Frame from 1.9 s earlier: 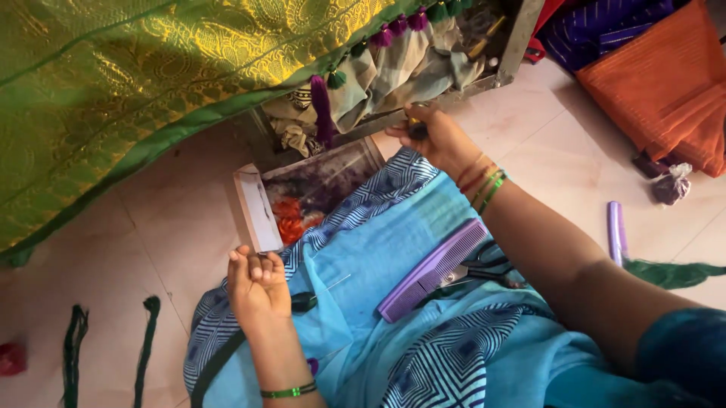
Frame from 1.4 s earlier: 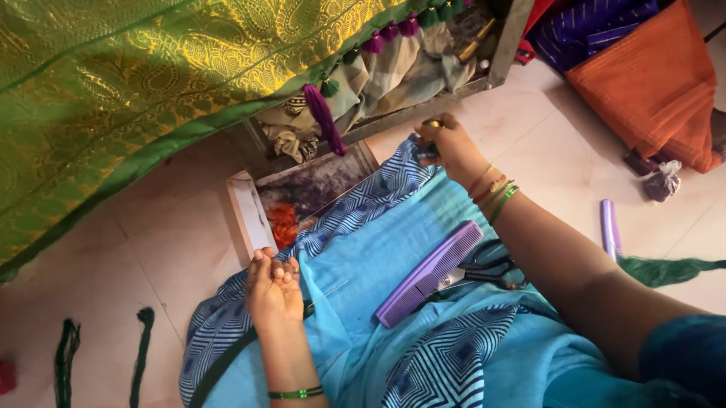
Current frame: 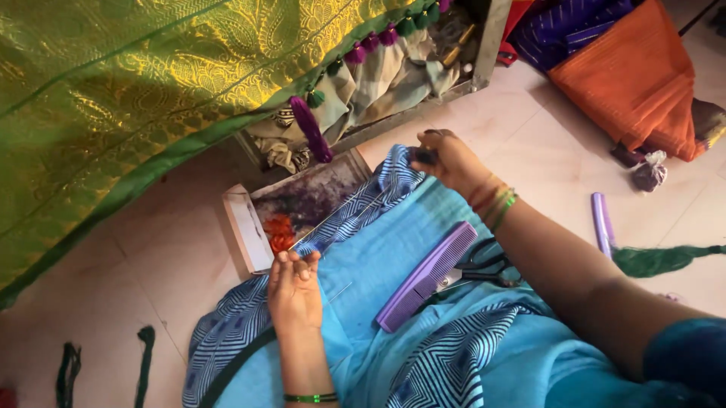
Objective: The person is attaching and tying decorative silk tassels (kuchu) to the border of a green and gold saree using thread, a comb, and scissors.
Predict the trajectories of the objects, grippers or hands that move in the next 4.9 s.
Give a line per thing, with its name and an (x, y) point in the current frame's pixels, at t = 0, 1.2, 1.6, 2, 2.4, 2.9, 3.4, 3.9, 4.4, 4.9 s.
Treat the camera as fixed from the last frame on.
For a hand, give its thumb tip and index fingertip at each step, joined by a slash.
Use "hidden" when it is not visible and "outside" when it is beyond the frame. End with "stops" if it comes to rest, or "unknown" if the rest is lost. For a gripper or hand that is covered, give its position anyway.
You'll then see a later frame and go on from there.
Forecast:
gold thread spool: (425, 152) (426, 148) (365, 282) (408, 134) (411, 198) (413, 126) (367, 270) (415, 120) (371, 261) (430, 145)
bundle of gold thread strands: (340, 213) (358, 216) (353, 214) (372, 226) (347, 214) (371, 222) (339, 213) (348, 209) (339, 205) (353, 210)
left hand: (286, 260)/(288, 256) (313, 258)/(323, 265) (308, 248)/(323, 249) (317, 257)/(328, 265) (289, 247)/(297, 251) (320, 253)/(328, 265) (300, 237)/(313, 245) (286, 243)/(298, 260) (307, 234)/(325, 237) (281, 248)/(288, 255)
right hand: (421, 134)/(419, 134) (416, 131)/(415, 135) (363, 303)/(343, 282) (392, 115)/(385, 110) (410, 216)/(391, 200) (402, 106)/(397, 108) (366, 298)/(335, 276) (406, 108)/(404, 113) (372, 289)/(340, 265) (426, 125)/(422, 128)

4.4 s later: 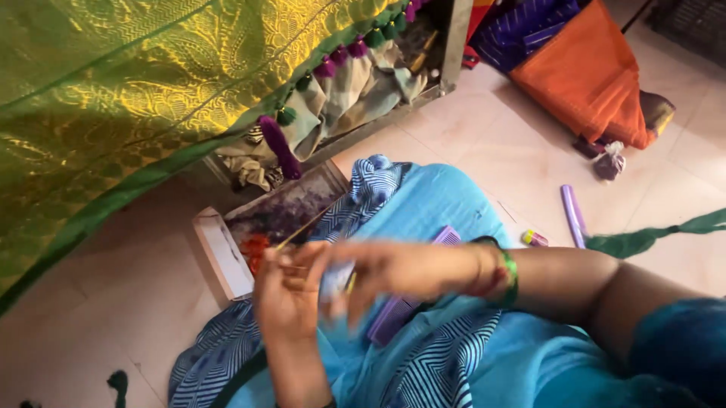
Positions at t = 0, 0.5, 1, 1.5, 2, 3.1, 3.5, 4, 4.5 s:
gold thread spool: (343, 281) (396, 155) (323, 348) (427, 166) (368, 239) (405, 126) (395, 165) (302, 236) (413, 136)
bundle of gold thread strands: (306, 226) (324, 226) (374, 249) (335, 227) hidden (344, 222) (333, 219) stops
left hand: (275, 257)/(294, 259) (250, 272)/(258, 279) (316, 277)/(326, 278) (268, 270)/(282, 281) (325, 273)/(343, 283) (283, 261)/(294, 274) (272, 257)/(281, 263) (306, 247)/(320, 244) (272, 249)/(283, 260)
right hand: (346, 310)/(311, 288) (390, 136)/(386, 139) (325, 367)/(289, 348) (418, 153)/(417, 154) (353, 245)/(328, 238) (396, 125)/(395, 118) (381, 158)/(379, 149) (290, 221)/(276, 232) (404, 128)/(403, 125)

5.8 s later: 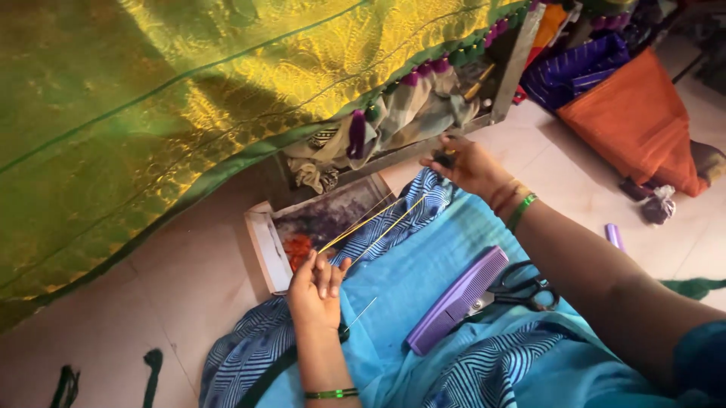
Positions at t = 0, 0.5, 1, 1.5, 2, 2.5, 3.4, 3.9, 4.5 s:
gold thread spool: (446, 156) (398, 291) (423, 160) (422, 234) (416, 161) (443, 180) (436, 155) (433, 202) (408, 192)
bundle of gold thread strands: (370, 228) (346, 237) (363, 228) (369, 231) (384, 238) (367, 231) (370, 235) (371, 238) (374, 249)
left hand: (310, 253)/(320, 268) (327, 253)/(341, 259) (301, 263)/(310, 280) (314, 258)/(326, 265) (346, 271)/(356, 289) (309, 271)/(321, 275) (311, 270)/(324, 281) (313, 272)/(326, 275) (332, 275)/(347, 290)
right hand: (445, 138)/(440, 137) (398, 296)/(376, 279) (415, 157)/(403, 155) (418, 240)/(402, 221) (408, 156)/(405, 159) (433, 181)/(431, 172) (425, 149)/(424, 150) (413, 218)/(413, 194) (398, 206)/(378, 187)

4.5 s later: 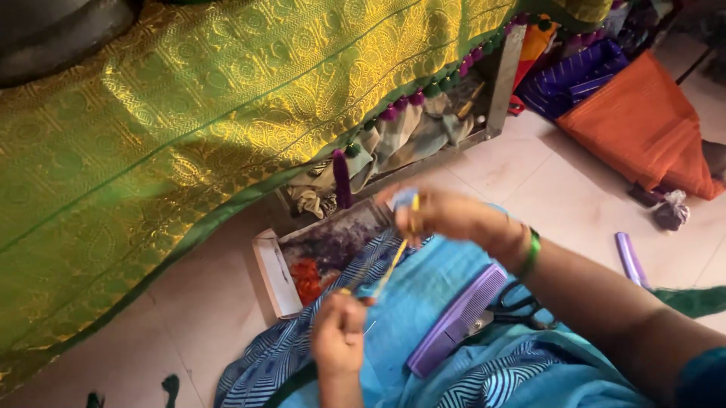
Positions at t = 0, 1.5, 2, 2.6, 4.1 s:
gold thread spool: (410, 207) (425, 228) (420, 167) (378, 324) (438, 178)
bundle of gold thread strands: (380, 266) (365, 250) (370, 246) hidden (364, 247)
left hand: (340, 294)/(355, 309) (310, 282)/(323, 283) (314, 282)/(323, 296) (346, 266)/(365, 269) (304, 283)/(313, 289)
right hand: (400, 223)/(379, 204) (414, 254)/(396, 222) (404, 169)/(397, 161) (379, 340)/(345, 298) (435, 165)/(435, 165)

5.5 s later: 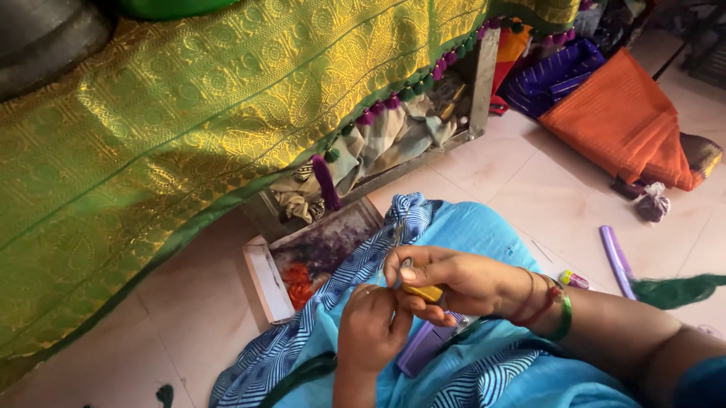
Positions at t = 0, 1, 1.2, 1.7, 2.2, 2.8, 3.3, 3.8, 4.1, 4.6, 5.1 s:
gold thread spool: (420, 289) (514, 225) stops
bundle of gold thread strands: (396, 238) (368, 251) (382, 247) (405, 286) (386, 228) (369, 224) (369, 239) (369, 241) (356, 238) (353, 221) (347, 214)
black-handled scissors: (465, 323) (465, 323) (465, 323) (465, 323) (465, 323) (561, 300) (416, 270) (400, 266) (444, 222) (450, 213) (422, 191)
left hand: (408, 305)/(406, 303) (325, 274)/(341, 281) (356, 267)/(373, 276) (403, 274)/(400, 246) (377, 243)/(379, 245) (365, 230)/(366, 234) (339, 237)/(342, 241) (332, 249)/(334, 253) (305, 249)/(307, 251) (299, 221)/(303, 222) (311, 216)/(314, 216)
right hand: (405, 270)/(392, 282) (495, 195)/(502, 182) (413, 242)/(402, 200) (387, 294)/(385, 290) (480, 274)/(480, 271) (612, 305)/(571, 296) (461, 301)/(460, 301) (425, 295)/(430, 283) (465, 269)/(474, 232) (458, 258)/(475, 219) (424, 214)/(446, 214)

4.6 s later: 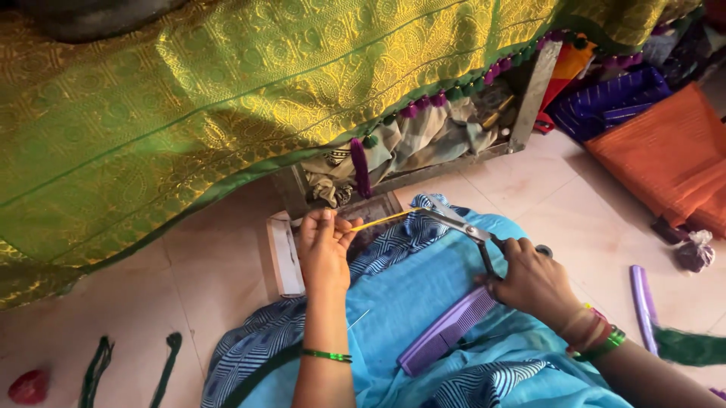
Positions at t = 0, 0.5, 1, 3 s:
bundle of gold thread strands: (379, 222) (375, 215) (364, 232) hidden
black-handled scissors: (479, 235) (455, 206) (453, 191) (463, 253)
green plastic container: (248, 1) (248, 1) (248, 1) outside
left hand: (327, 212)/(331, 214) (340, 209)/(343, 210) (324, 215)/(327, 216) outside
right hand: (476, 278)/(501, 243) (450, 227)/(472, 232) (450, 224)/(472, 218) outside

